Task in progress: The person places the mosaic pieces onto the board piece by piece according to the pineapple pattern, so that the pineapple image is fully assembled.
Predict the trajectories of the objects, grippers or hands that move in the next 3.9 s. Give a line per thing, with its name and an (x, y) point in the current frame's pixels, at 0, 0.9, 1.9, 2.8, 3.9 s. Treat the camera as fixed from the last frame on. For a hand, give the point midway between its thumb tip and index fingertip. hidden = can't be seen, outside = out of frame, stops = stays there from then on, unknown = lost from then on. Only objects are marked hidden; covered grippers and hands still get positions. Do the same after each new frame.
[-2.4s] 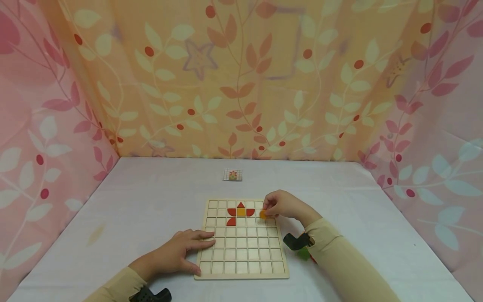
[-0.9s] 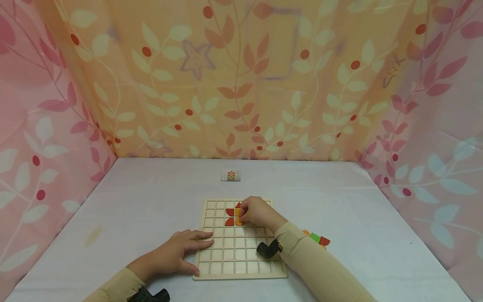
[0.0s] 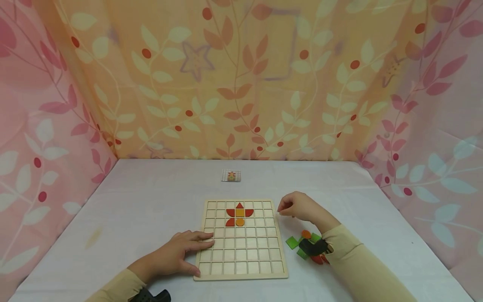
red quarter-circle mosaic piece: hidden (325, 241) (322, 241) (318, 240) (309, 221)
right hand: (279, 214) (324, 241) (322, 245) (316, 243) (309, 223)

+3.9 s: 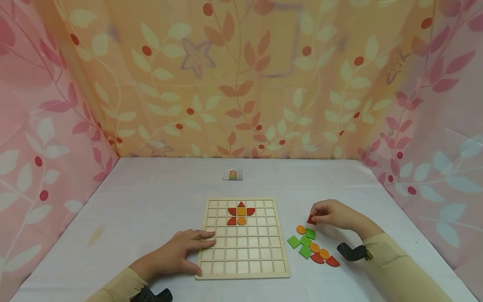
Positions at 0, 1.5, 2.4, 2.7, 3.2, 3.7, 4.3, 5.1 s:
red quarter-circle mosaic piece: (312, 220) (253, 220) stops
orange round mosaic piece: (301, 230) (301, 230) (301, 230) (301, 230) (301, 230) (301, 229) (302, 231) (258, 222)
right hand: (311, 222) (252, 218) (251, 221) (254, 219) (280, 215) (299, 229) (301, 232) (257, 220)

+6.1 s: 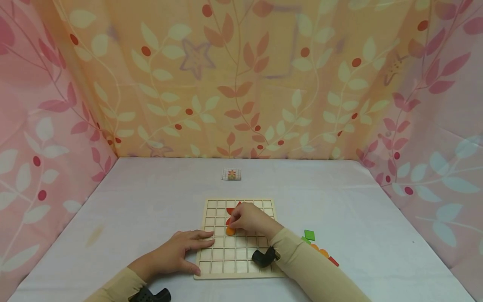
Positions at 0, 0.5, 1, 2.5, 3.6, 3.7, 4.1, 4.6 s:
green square mosaic piece: (309, 235) (309, 235) hidden (310, 234) (266, 218) (260, 218) (244, 225) (241, 230)
right hand: (229, 229) (231, 229) (255, 215) (311, 237) (267, 216) (261, 217) (244, 224) (241, 228)

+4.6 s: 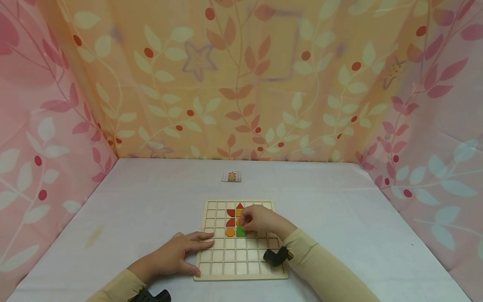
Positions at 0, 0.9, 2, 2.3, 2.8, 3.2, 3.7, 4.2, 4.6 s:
orange round mosaic piece: (314, 250) (314, 250) (314, 250) (314, 250) (313, 250) (312, 246) (290, 227) (264, 227) (252, 230)
right hand: (242, 230) (243, 231) (297, 231) (309, 243) (314, 252) (313, 247) (289, 227) (263, 226) (252, 227)

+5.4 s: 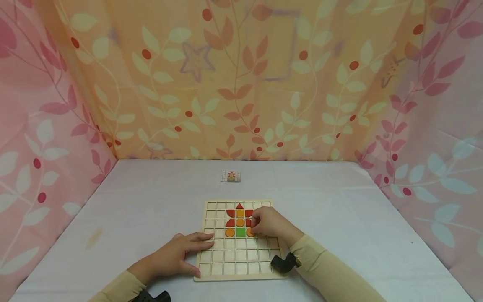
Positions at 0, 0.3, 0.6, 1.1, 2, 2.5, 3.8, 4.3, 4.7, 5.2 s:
green square mosaic piece: (291, 243) (291, 243) (291, 243) (291, 243) (292, 243) (280, 233) (230, 241) stops
right hand: (251, 232) (254, 230) (268, 230) (288, 238) (293, 245) (281, 232) (230, 240) (231, 242) (232, 241) (258, 229)

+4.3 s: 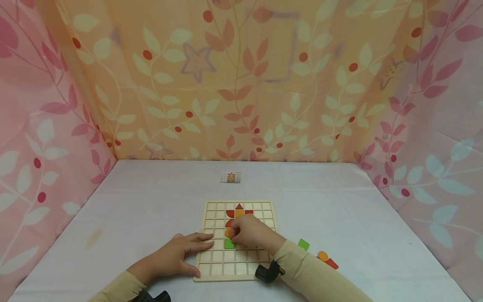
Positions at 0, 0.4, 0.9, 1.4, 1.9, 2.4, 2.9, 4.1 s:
orange round mosaic piece: (323, 256) (323, 256) (323, 256) (323, 256) (323, 256) (322, 255) (319, 250) (248, 236)
right hand: (231, 242) (232, 241) (258, 229) (291, 237) (319, 251) (321, 257) (317, 249) (246, 235)

